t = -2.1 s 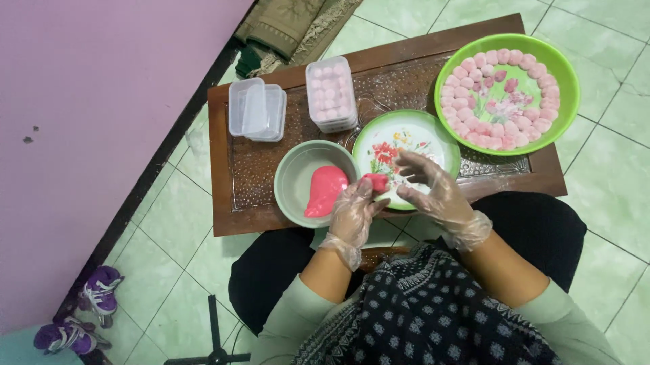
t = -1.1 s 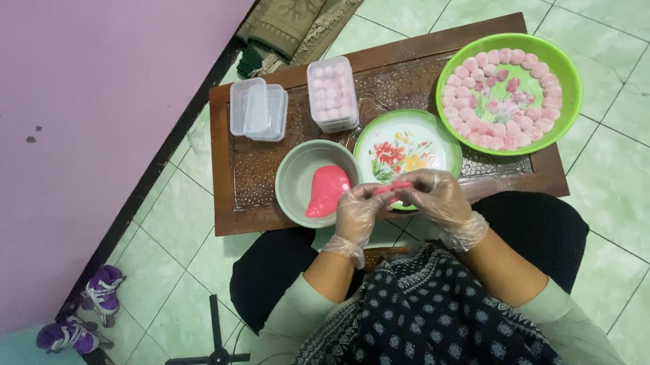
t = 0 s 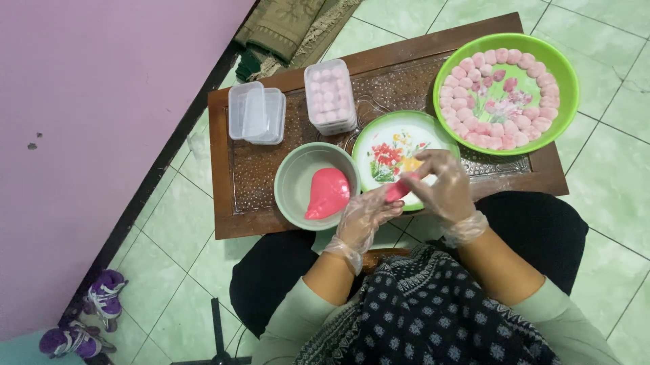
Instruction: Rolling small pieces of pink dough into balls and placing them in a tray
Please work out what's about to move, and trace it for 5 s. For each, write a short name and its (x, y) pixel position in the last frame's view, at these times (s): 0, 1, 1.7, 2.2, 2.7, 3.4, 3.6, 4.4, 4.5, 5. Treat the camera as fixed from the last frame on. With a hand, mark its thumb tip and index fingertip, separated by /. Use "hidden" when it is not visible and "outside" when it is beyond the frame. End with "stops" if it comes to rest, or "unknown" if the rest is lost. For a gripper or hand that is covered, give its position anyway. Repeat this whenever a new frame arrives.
small piece of pink dough: (400, 188) (396, 190) (401, 185) (406, 180) (384, 185) (394, 191) (395, 192) stops
left hand: (381, 209)/(388, 184) (401, 196)/(391, 187) (382, 192)/(382, 191) (378, 190)/(379, 190) (378, 188)/(380, 186) (397, 199)/(390, 183) (397, 199)/(389, 185) (381, 195)/(379, 190) (380, 194)/(377, 190) (371, 192)/(372, 191)
right hand: (400, 170)/(415, 177) (399, 193)/(397, 176) (420, 170)/(422, 162) (427, 163)/(435, 154) (405, 190)/(404, 181) (395, 192)/(388, 174) (384, 205)/(385, 181) (406, 189)/(404, 183) (412, 185)/(409, 181) (428, 172)/(420, 179)

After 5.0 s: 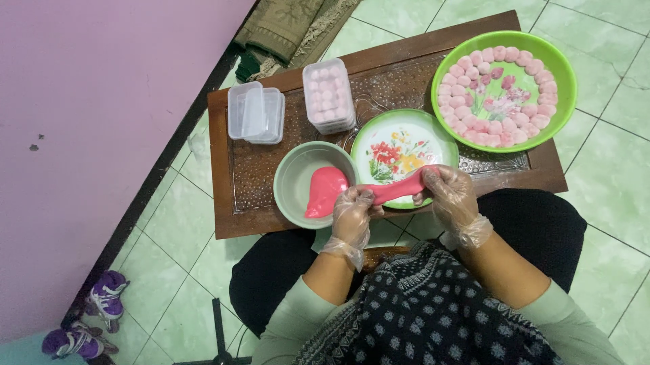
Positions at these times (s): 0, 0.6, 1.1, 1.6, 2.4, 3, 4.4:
small piece of pink dough: (398, 189) (384, 183) (399, 182) (394, 187) (392, 190) (399, 183) (389, 191)
left hand: (370, 190)/(371, 189) (387, 190)/(383, 184) (393, 195)/(376, 167) (396, 193)/(389, 179) (379, 191)/(377, 190) (369, 188)/(370, 188) (394, 197)/(386, 181)
right hand: (425, 169)/(418, 176) (385, 204)/(386, 185) (391, 189)/(392, 177) (388, 199)/(385, 175) (404, 182)/(403, 175) (426, 164)/(422, 166) (392, 206)/(385, 181)

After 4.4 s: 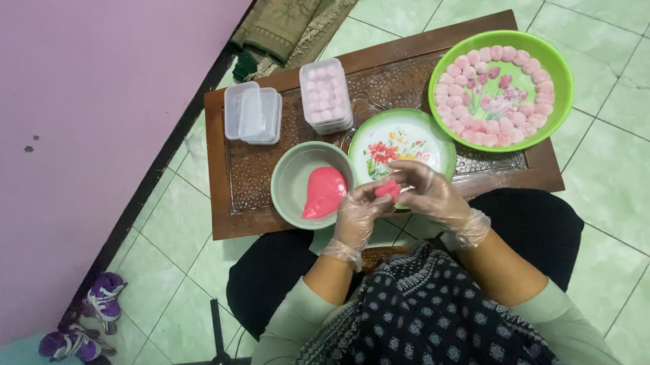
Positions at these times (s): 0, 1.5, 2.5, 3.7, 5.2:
small piece of pink dough: (387, 190) (394, 180) (392, 189) (372, 160) (380, 172)
left hand: (392, 196)/(383, 179) (370, 186)/(371, 185) (395, 202)/(379, 170) (362, 166)/(358, 164) (386, 180)/(376, 158)
right hand: (390, 204)/(383, 179) (411, 165)/(412, 164) (390, 197)/(391, 186) (380, 151)/(379, 148) (378, 177)/(381, 164)

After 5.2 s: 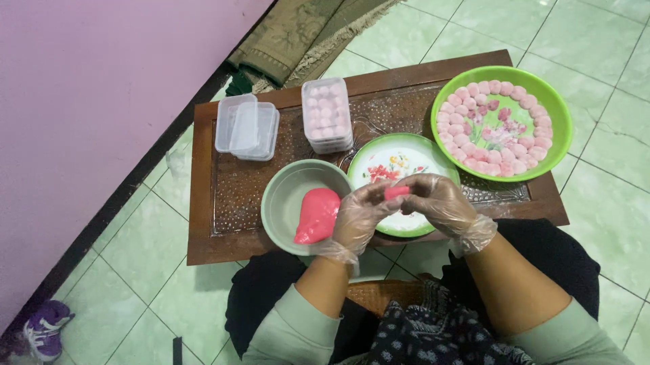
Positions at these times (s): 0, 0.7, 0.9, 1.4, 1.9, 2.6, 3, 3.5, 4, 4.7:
small piece of pink dough: (396, 193) (395, 189) (398, 185) (403, 182) (380, 183) (384, 195) (384, 189) (398, 201) stops
left hand: (404, 202)/(391, 177) (385, 192)/(380, 191) (381, 190)/(377, 188) (383, 191)/(382, 187) (376, 190)/(375, 188) (384, 200)/(376, 196) (386, 194)/(378, 191) (389, 199)/(385, 199) (392, 207)/(386, 199) (390, 197)/(386, 198)
right hand: (395, 197)/(396, 184) (407, 181)/(406, 177) (415, 173)/(415, 171) (417, 168)/(425, 164) (393, 194)/(398, 165) (390, 202)/(390, 191) (390, 209)/(388, 191) (389, 211)/(390, 191) (384, 219)/(386, 186) (390, 208)/(387, 196)

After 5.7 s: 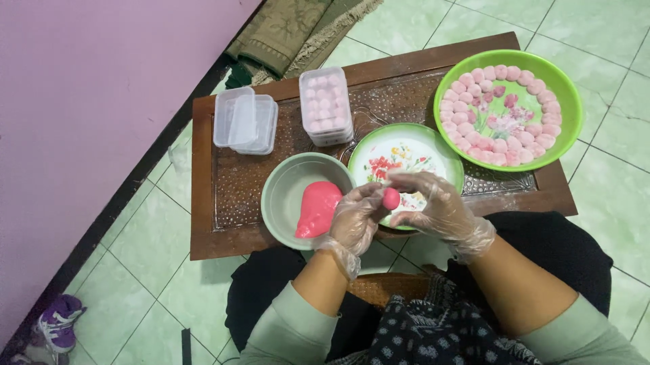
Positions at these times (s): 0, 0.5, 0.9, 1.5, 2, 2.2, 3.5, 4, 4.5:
small piece of pink dough: (391, 199) (392, 198) (404, 188) hidden hidden hidden (343, 210) stops
left hand: (389, 191)/(381, 187) (391, 194)/(387, 195) (349, 174)/(370, 169) (318, 183)/(364, 155) (300, 179)/(332, 148) (324, 176)/(363, 158) (287, 180)/(330, 146) (335, 171)/(376, 159) (296, 183)/(333, 150)
right hand: (384, 227)/(385, 175) (384, 214)/(386, 181) (389, 191)/(385, 178) (359, 278)/(339, 210) (354, 289)/(331, 218) (364, 222)/(372, 178) (355, 261)/(341, 205) (360, 255)/(351, 200) (362, 258)/(351, 203)

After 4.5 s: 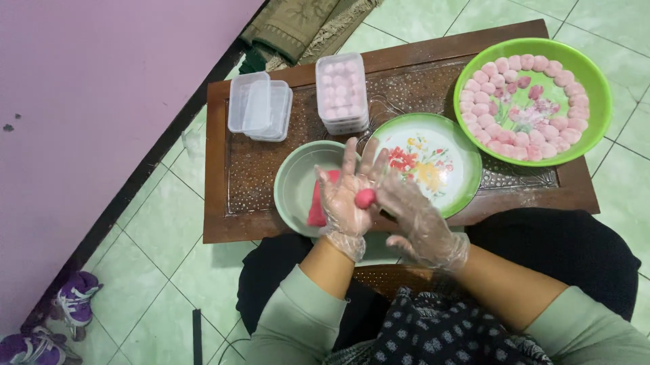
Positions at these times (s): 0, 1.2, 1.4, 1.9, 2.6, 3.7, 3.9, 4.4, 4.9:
small piece of pink dough: (365, 199) (364, 205) (390, 195) (440, 174) (413, 200) (412, 186) (412, 184) (418, 199) (422, 196)
left hand: (314, 170)/(352, 138) (315, 170)/(355, 138) (328, 170)/(367, 143) (334, 170)/(356, 164) (341, 171)/(355, 167) stops
right hand: (379, 250)/(370, 193) (387, 248)/(372, 192) (371, 245)/(358, 205) (434, 168)/(436, 169) (421, 195)/(412, 190) (411, 190)/(410, 190) (407, 192)/(407, 190) (419, 195)/(415, 192) (420, 203)/(417, 195)

